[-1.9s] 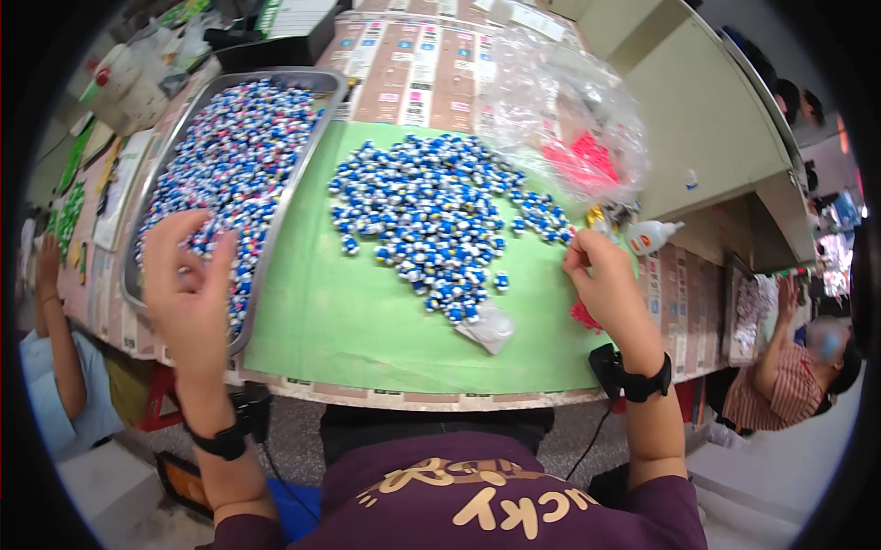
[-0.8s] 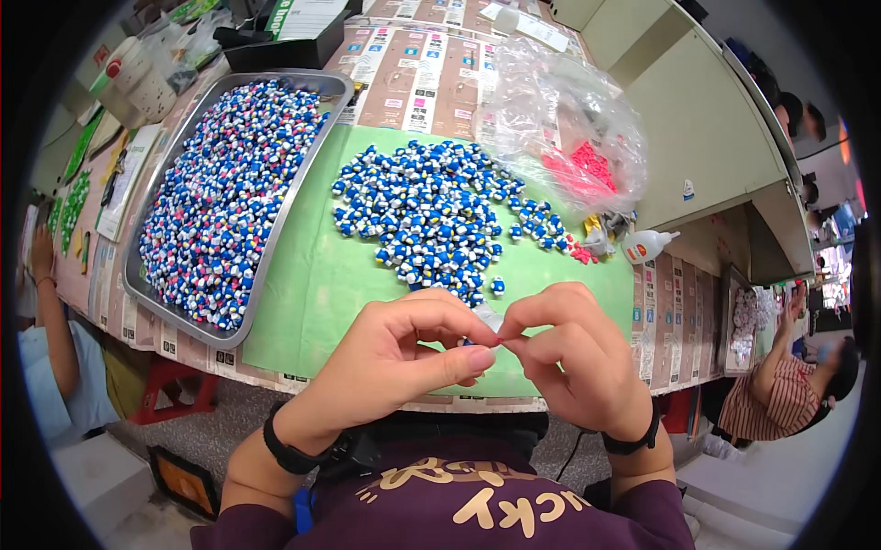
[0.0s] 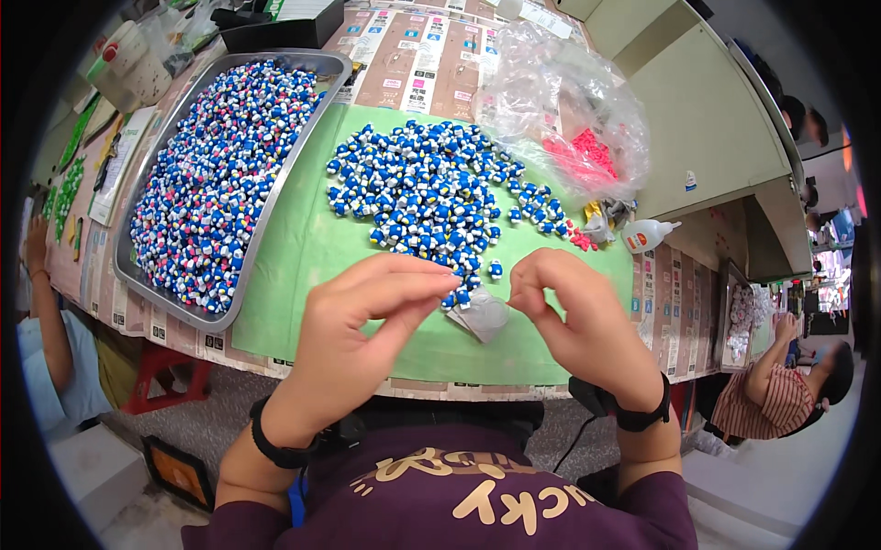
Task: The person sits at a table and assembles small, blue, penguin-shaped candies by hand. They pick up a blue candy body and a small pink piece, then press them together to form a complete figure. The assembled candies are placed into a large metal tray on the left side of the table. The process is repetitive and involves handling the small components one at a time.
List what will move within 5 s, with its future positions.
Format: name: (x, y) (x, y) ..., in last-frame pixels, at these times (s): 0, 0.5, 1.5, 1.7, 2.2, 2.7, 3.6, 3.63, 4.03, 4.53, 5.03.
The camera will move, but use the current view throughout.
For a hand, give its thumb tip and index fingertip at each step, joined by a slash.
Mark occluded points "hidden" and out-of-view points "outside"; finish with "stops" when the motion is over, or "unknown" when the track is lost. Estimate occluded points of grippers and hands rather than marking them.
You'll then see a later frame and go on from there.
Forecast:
blue penguin candy: (444, 314) (425, 291) (470, 337) (262, 254) hidden hidden hidden hidden hidden hidden hidden
blue penguin candy: hidden hidden hidden hidden hidden (404, 284) (406, 287) (406, 287) (407, 289) (440, 288) (486, 309)
tiny pink piece: hidden hidden hidden hidden hidden hidden (508, 340) (509, 341) (505, 327) (501, 309) hidden
left hand: (433, 307)/(452, 285) (424, 306)/(432, 272) (448, 343)/(445, 334) (261, 267)/(247, 262) (380, 287)/(387, 260) (396, 293)/(409, 277) (490, 343)/(500, 335) (490, 344)/(500, 336) (410, 304)/(422, 272) (431, 308)/(434, 269) (476, 337)/(474, 313)
right hand: (528, 306)/(537, 304) (522, 303)/(508, 302) (495, 329)/(546, 318) (588, 266)/(611, 268) (571, 276)/(579, 274) (557, 282)/(565, 275) (523, 343)/(540, 348) (523, 344)/(541, 348) (519, 305)/(521, 302) (514, 315)/(546, 315) (495, 323)/(525, 332)

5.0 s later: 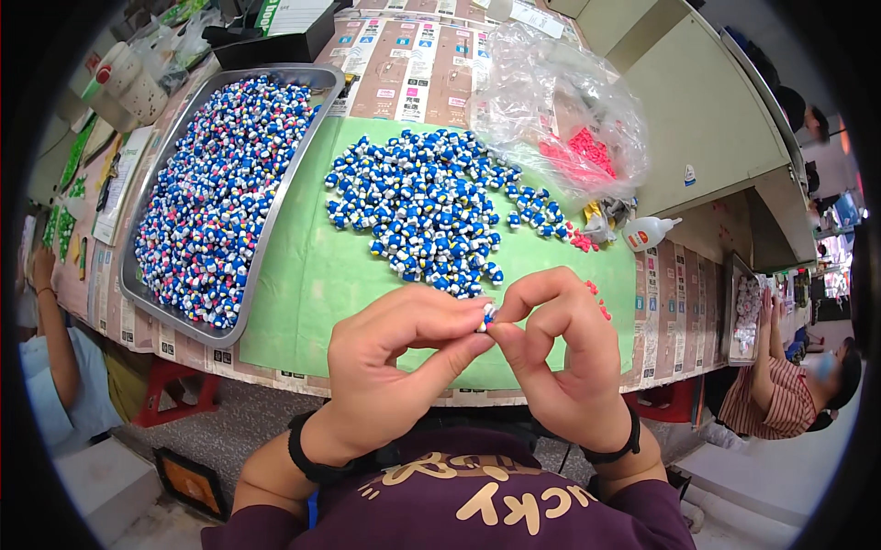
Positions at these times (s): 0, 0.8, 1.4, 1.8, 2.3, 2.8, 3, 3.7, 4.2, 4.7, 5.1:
pile of blue candy bodies: (423, 205) (423, 205) (440, 210) (439, 212) (443, 215) (434, 226) (435, 239) (437, 227) (423, 239) (424, 250) (435, 244)
left hand: (479, 346)/(475, 323) (275, 220)/(262, 173) (411, 202)/(375, 148) (419, 191)/(381, 146) (426, 169)/(394, 132) (414, 171)/(404, 153) (406, 215)/(391, 181) (428, 327)/(413, 225) (415, 297)/(361, 192) (399, 213)/(378, 171) (415, 204)/(410, 148)
right hand: (497, 332)/(526, 342) (622, 293)/(638, 293) (557, 243)/(562, 213) (520, 234)/(524, 201) (524, 187)/(524, 150) (436, 178)/(440, 150) (422, 193)/(413, 177) (414, 132)/(411, 116) (402, 163)/(380, 159) (439, 185)/(429, 179) (512, 184)/(514, 165)

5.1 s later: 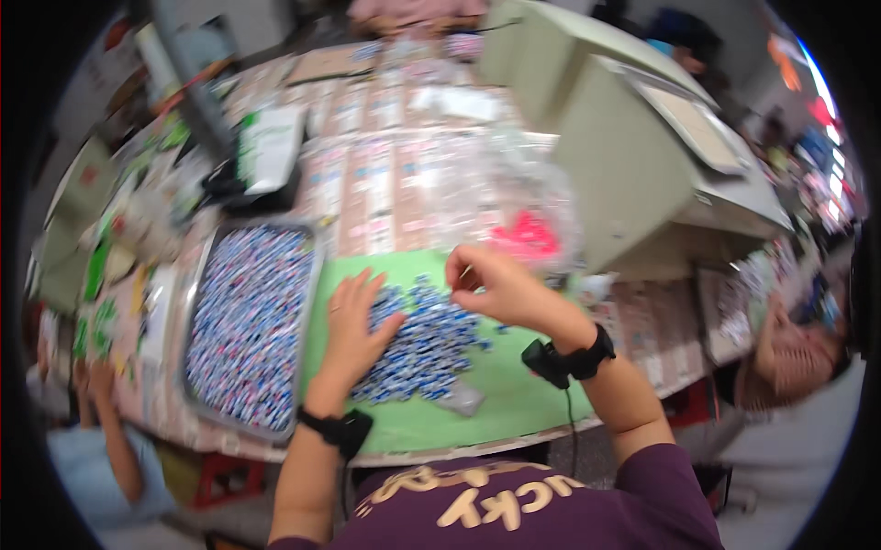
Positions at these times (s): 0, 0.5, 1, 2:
small gray square pad: (461, 399) (461, 399) (461, 399) (481, 392)
left hand: (394, 318)/(380, 277) (378, 320)/(371, 284) (368, 327)/(361, 295) (445, 393)/(448, 346)
right hand: (455, 295)/(453, 282) (691, 258)/(691, 247) (563, 395)/(566, 383) (494, 404)/(491, 357)

